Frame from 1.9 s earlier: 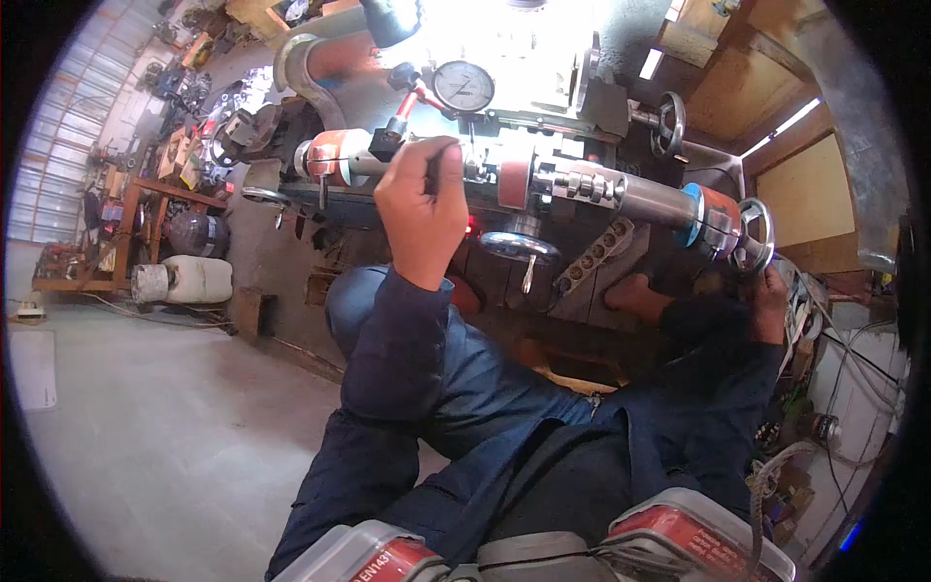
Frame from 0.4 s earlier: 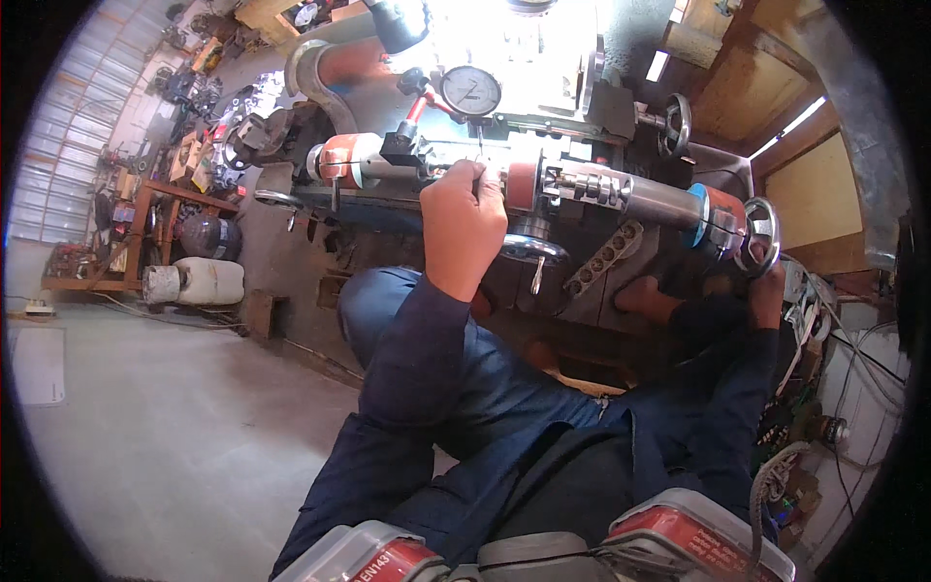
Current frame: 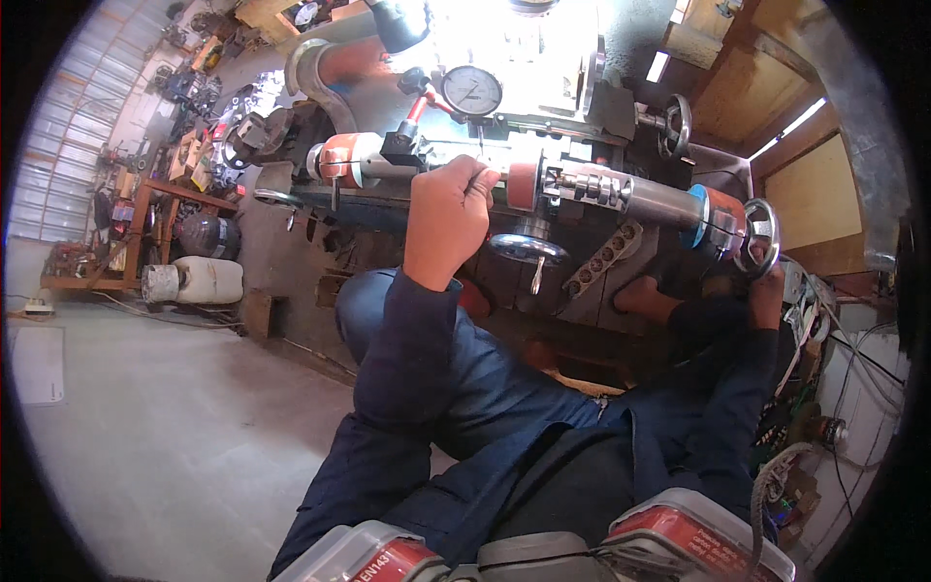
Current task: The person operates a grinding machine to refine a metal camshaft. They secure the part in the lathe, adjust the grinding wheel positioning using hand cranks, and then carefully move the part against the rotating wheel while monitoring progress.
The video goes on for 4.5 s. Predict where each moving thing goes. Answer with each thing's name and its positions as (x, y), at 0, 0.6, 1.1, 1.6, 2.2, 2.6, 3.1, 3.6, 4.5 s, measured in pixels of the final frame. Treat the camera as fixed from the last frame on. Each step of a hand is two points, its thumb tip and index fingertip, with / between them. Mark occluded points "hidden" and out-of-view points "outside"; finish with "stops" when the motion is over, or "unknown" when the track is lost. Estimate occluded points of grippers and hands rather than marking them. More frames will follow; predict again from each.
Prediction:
left hand: (490, 171)/(487, 177) (435, 163)/(429, 160) (441, 164)/(439, 170) (426, 164)/(430, 172) (436, 161)/(429, 156) (439, 160)/(430, 166) (422, 165)/(426, 166) stops
right hand: (757, 245)/(748, 248) (764, 272)/(759, 270) (789, 217)/(781, 211) (757, 243)/(751, 241) (793, 238)/(783, 234) (769, 210)/(757, 209) (761, 264)/(752, 273) (788, 245)/(780, 240) (753, 252)/(746, 253)

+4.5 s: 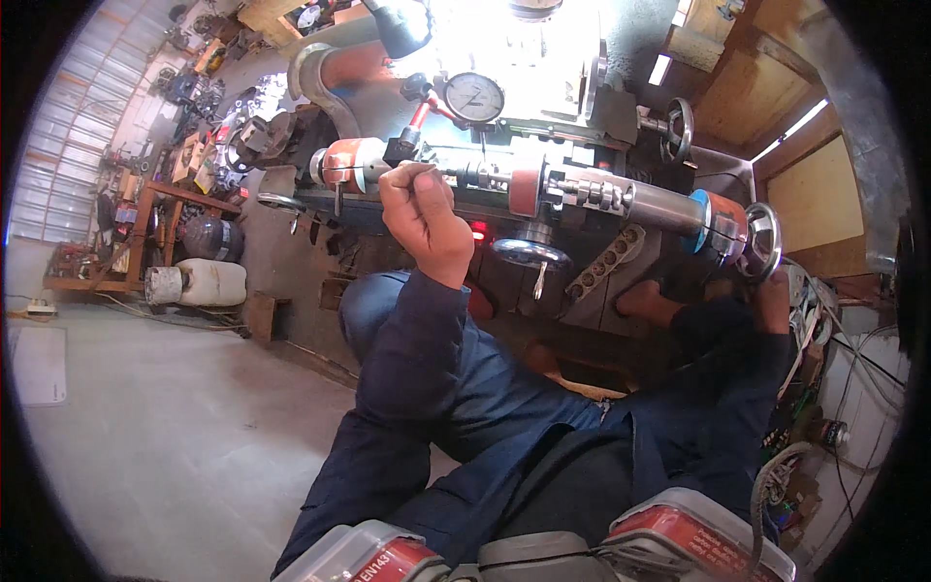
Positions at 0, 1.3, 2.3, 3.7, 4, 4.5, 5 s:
left hand: (424, 174)/(430, 176) (480, 193)/(482, 187) (631, 318)/(623, 308) (631, 279)/(630, 270) (547, 202)/(541, 196) (479, 168)/(476, 165) (488, 181)/(478, 177)
right hand: (756, 256)/(748, 258) (791, 231)/(780, 234) (766, 264)/(754, 277) (762, 264)/(752, 275) (769, 269)/(757, 277) (764, 255)/(760, 252) (748, 274)/(762, 256)

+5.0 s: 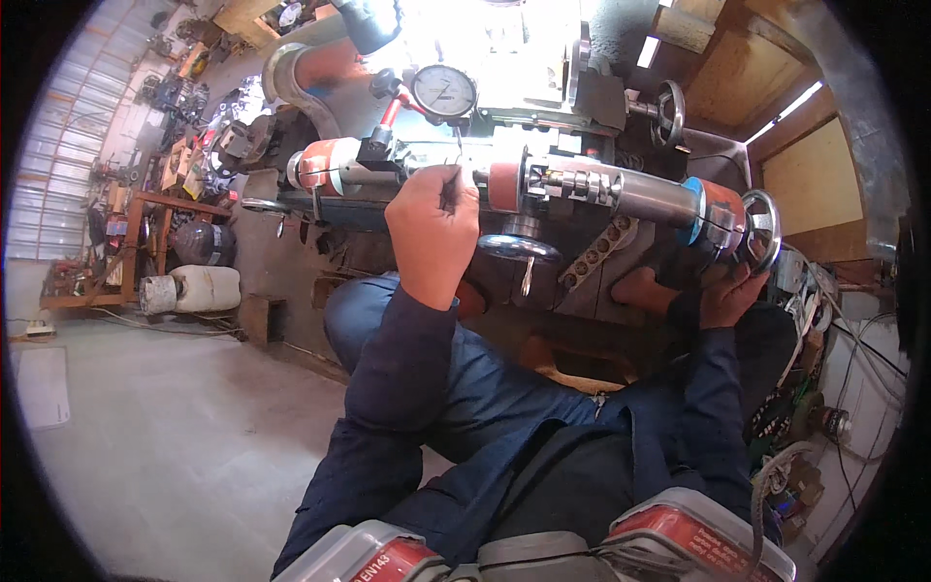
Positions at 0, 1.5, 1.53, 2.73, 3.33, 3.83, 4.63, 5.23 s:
metal camshaft with red collar: (531, 179) (552, 177) (552, 176) (563, 174) (558, 174) stops
left hand: (466, 177)/(456, 173) (461, 172)/(459, 182) (464, 175)/(463, 186) (621, 315)/(619, 299) (620, 316)/(613, 300) (629, 268)/(618, 268) (618, 310)/(621, 301) (626, 301)/(627, 292)
right hand: (745, 263)/(759, 244) (752, 253)/(750, 243) (753, 255)/(751, 245) (763, 256)/(759, 252) (779, 198)/(768, 197) (770, 256)/(761, 260) (771, 254)/(765, 254) (756, 210)/(750, 210)

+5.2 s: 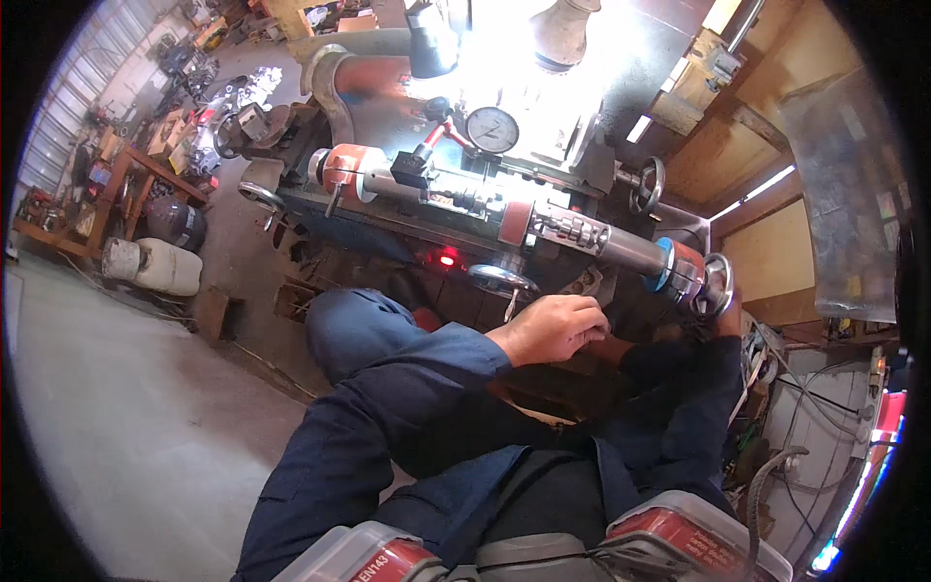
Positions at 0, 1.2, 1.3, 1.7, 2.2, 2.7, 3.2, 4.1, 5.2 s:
thin metal hex key: hidden (575, 168) (573, 168) (565, 168) (563, 172) (561, 171) (559, 179) (597, 154) (565, 188)
left hand: (597, 336)/(599, 328) (491, 209)/(484, 214) (490, 211)/(482, 216) (487, 210)/(481, 214) (484, 210)/(478, 213) (440, 206)/(454, 208) (479, 215)/(471, 212) (475, 205)/(478, 226) (480, 219)/(485, 241)
right hand: (714, 274)/(709, 274) (590, 145)/(590, 110) (583, 146)/(580, 113) (573, 149)/(569, 114) (589, 127)/(565, 120) (581, 123)/(553, 123) (572, 116)/(545, 137) (642, 124)/(622, 111) (589, 147)/(572, 138)

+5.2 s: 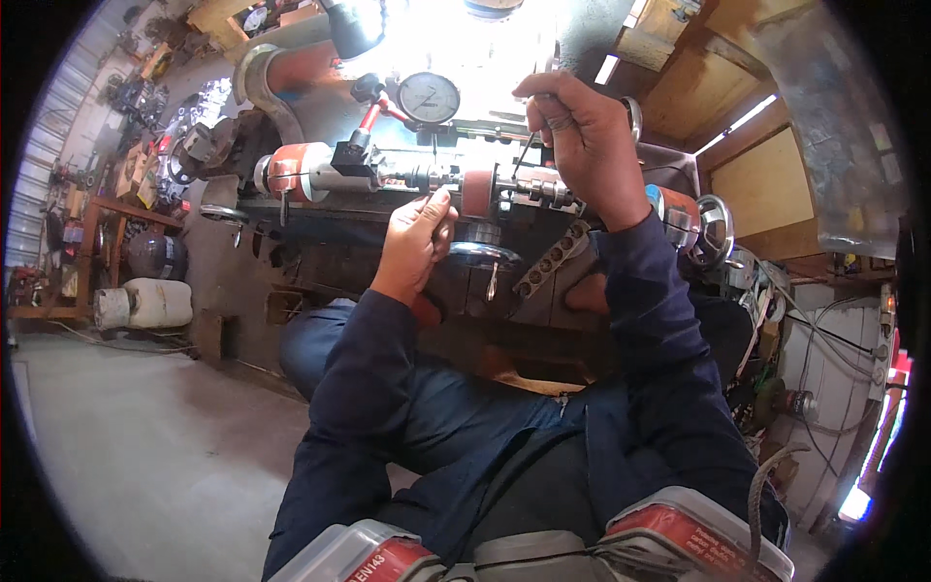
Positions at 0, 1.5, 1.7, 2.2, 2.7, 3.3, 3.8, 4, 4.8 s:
left hand: (442, 194)/(451, 218) (446, 183)/(446, 188) (445, 187)/(444, 195) (425, 191)/(437, 202) (429, 192)/(437, 195) (444, 190)/(433, 186) (455, 188)/(446, 181) stops
right hand: (545, 96)/(524, 90) (522, 58)/(524, 77) (652, 62)/(638, 56) (725, 222)/(726, 205) (715, 264)/(715, 260) (758, 166)/(765, 147) (528, 145)/(526, 142) (524, 153)/(520, 148) (521, 150)/(514, 146)

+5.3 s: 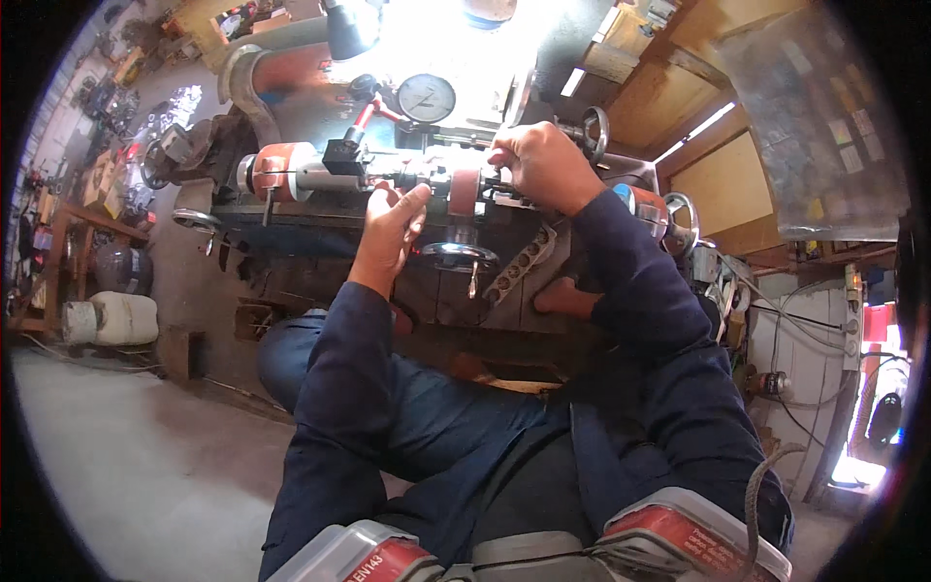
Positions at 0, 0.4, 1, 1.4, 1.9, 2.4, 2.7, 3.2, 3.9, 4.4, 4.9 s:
left hand: (423, 187)/(407, 191) (425, 186)/(415, 188) (410, 189)/(416, 204) (353, 190)/(397, 190) (395, 200)/(411, 204) (403, 199)/(413, 195) (400, 200)/(407, 199) (407, 201)/(410, 195) (434, 171)/(425, 180) (435, 196)/(424, 167) (435, 195)/(431, 183)
right hand: (499, 155)/(495, 150) (505, 155)/(498, 151) (692, 165)/(702, 158) (680, 227)/(683, 215) (681, 255)/(682, 250) (704, 212)/(699, 210) (679, 225)/(676, 222) (703, 241)/(699, 239) (537, 139)/(539, 134) (506, 161)/(501, 153) (504, 160)/(501, 152)

